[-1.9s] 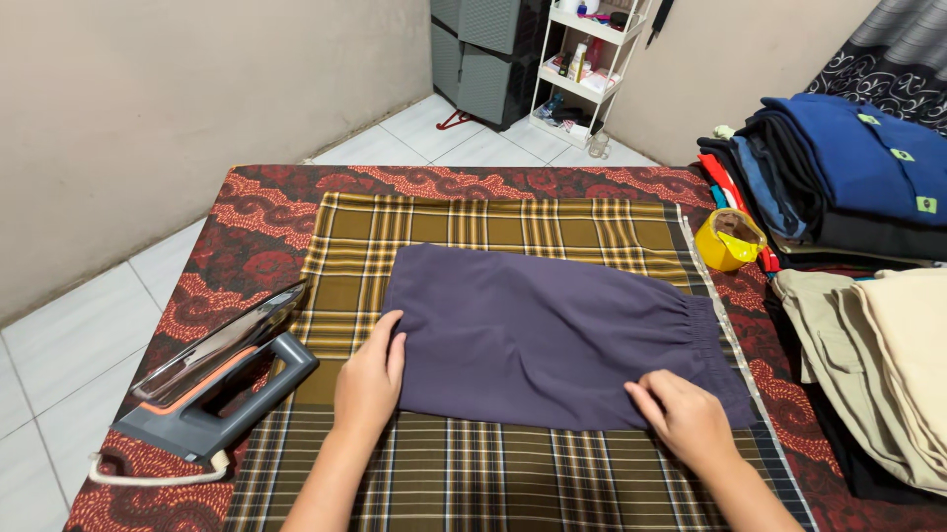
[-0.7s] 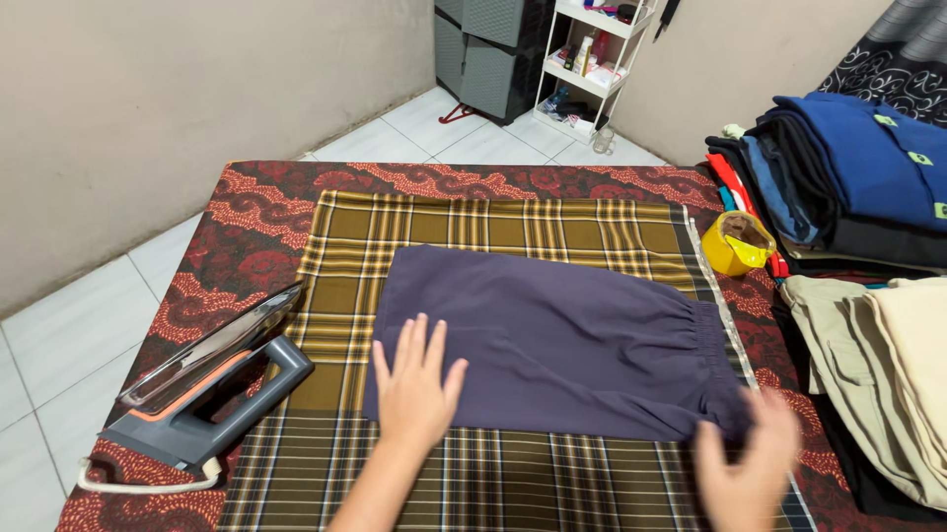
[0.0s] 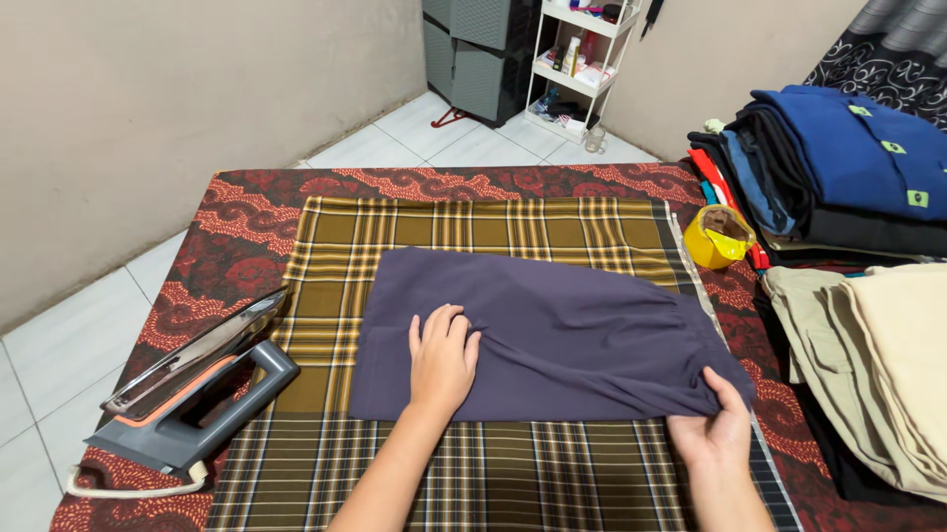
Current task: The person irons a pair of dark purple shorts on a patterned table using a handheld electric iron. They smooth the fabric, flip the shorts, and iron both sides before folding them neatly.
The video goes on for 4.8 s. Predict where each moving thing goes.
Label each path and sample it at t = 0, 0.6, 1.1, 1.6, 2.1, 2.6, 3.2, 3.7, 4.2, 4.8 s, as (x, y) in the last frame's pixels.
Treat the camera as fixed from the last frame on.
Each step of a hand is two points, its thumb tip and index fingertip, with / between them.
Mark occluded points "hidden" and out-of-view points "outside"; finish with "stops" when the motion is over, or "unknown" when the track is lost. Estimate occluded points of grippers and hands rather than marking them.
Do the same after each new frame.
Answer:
dark purple shorts: (542, 338) (558, 349) (542, 347) (542, 347) (542, 347) (542, 347) (542, 347) (542, 347) (543, 351) (571, 352)
gray and orange electric iron: (195, 389) (195, 389) (195, 389) (195, 389) (189, 386) (388, 294) (445, 278) (327, 288) (286, 303) (286, 303)
left hand: (476, 338)/(467, 325) (512, 347)/(504, 313) (474, 366)/(467, 329) (419, 370)/(414, 338) (261, 401)/(250, 378) (393, 279)/(388, 251) (497, 265)/(464, 253) (380, 249)/(334, 247) (508, 354)/(472, 307) (548, 356)/(526, 314)
right hand: (707, 371)/(699, 349) (726, 390)/(721, 363) (704, 351)/(713, 325) (658, 350)/(664, 320) (673, 331)/(679, 303) (645, 340)/(659, 299) (642, 337)/(655, 291) (682, 332)/(704, 304) (727, 402)/(727, 413) (781, 383)/(758, 342)

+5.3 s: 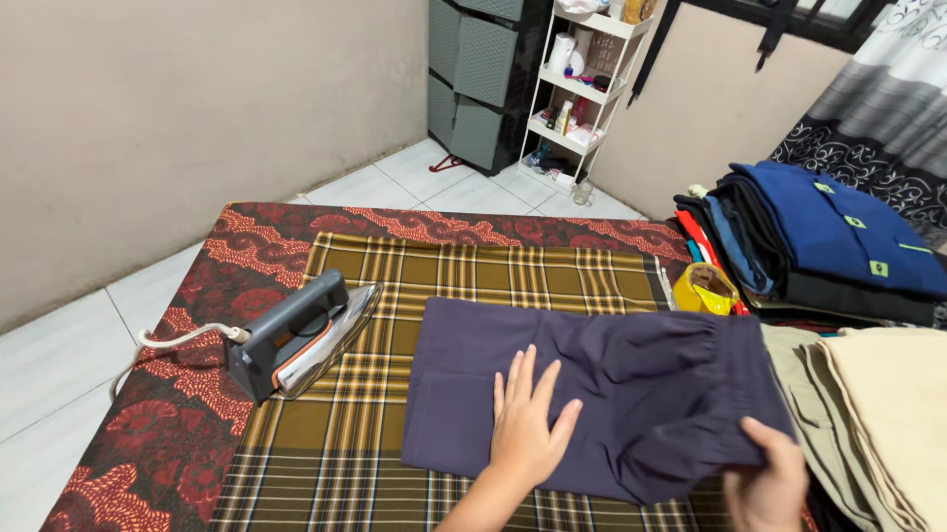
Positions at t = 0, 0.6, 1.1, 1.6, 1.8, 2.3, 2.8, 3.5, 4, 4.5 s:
dark purple shorts: (595, 396) (482, 386) (498, 395) stops
gray and orange electric iron: (300, 337) (300, 337) (300, 337) (308, 338) (315, 333) (404, 395) (504, 433) (539, 450) (540, 493) (430, 433)
left hand: (577, 405)/(554, 362) (428, 350)/(426, 312) (495, 354)/(478, 320) (396, 318)/(367, 280) (342, 306)/(312, 283) (420, 343)/(380, 336) (551, 401)/(521, 396) (592, 424)/(561, 415) (600, 487)/(572, 459) (496, 407)/(461, 401)
right hand: (749, 419)/(750, 378) (537, 410)/(544, 367) (529, 369)/(539, 331) (555, 414)/(569, 369) (570, 462)/(580, 423) (576, 483)/(579, 463) (581, 489)/(594, 490) (639, 476)/(648, 462) (673, 477)/(672, 460) (540, 431)/(555, 388)

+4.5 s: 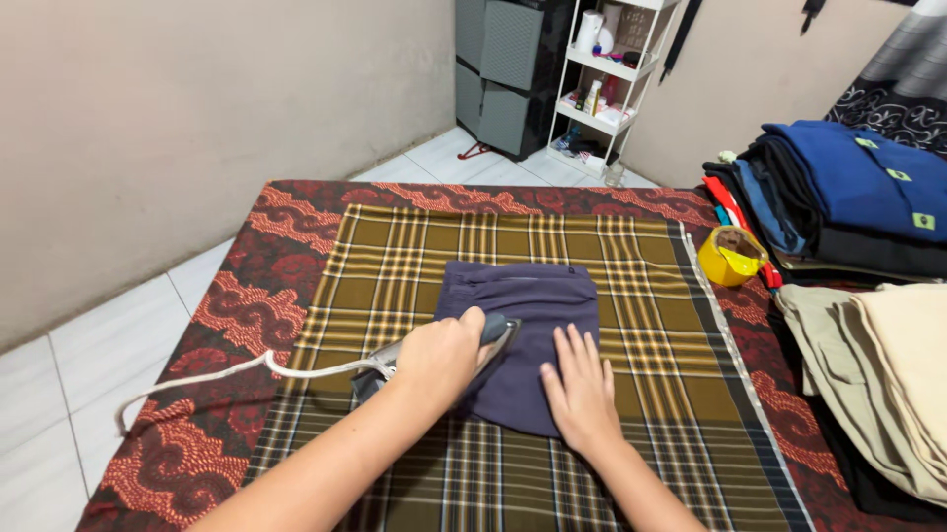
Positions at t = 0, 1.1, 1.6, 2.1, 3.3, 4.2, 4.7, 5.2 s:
dark purple shorts: (512, 347) (512, 344) (641, 275) (542, 370) (547, 360) (547, 360) (543, 364) (552, 344)
gray and orange electric iron: (441, 365) (343, 328) (343, 319) (351, 331) (522, 327) (322, 320) (283, 303) (283, 303)
left hand: (501, 340)/(469, 335) (366, 290)/(337, 289) (368, 285)/(335, 285) (377, 290)/(344, 289) (549, 309)/(521, 297) (348, 282)/(311, 281) (443, 278)/(457, 270) (485, 281)/(486, 275)
right hand: (546, 370)/(560, 333) (566, 340)/(566, 332) (613, 245)/(605, 214) (545, 346)/(562, 312) (610, 349)/(623, 359) (608, 352)/(642, 334) (616, 327)/(625, 336) (611, 322)/(623, 323)

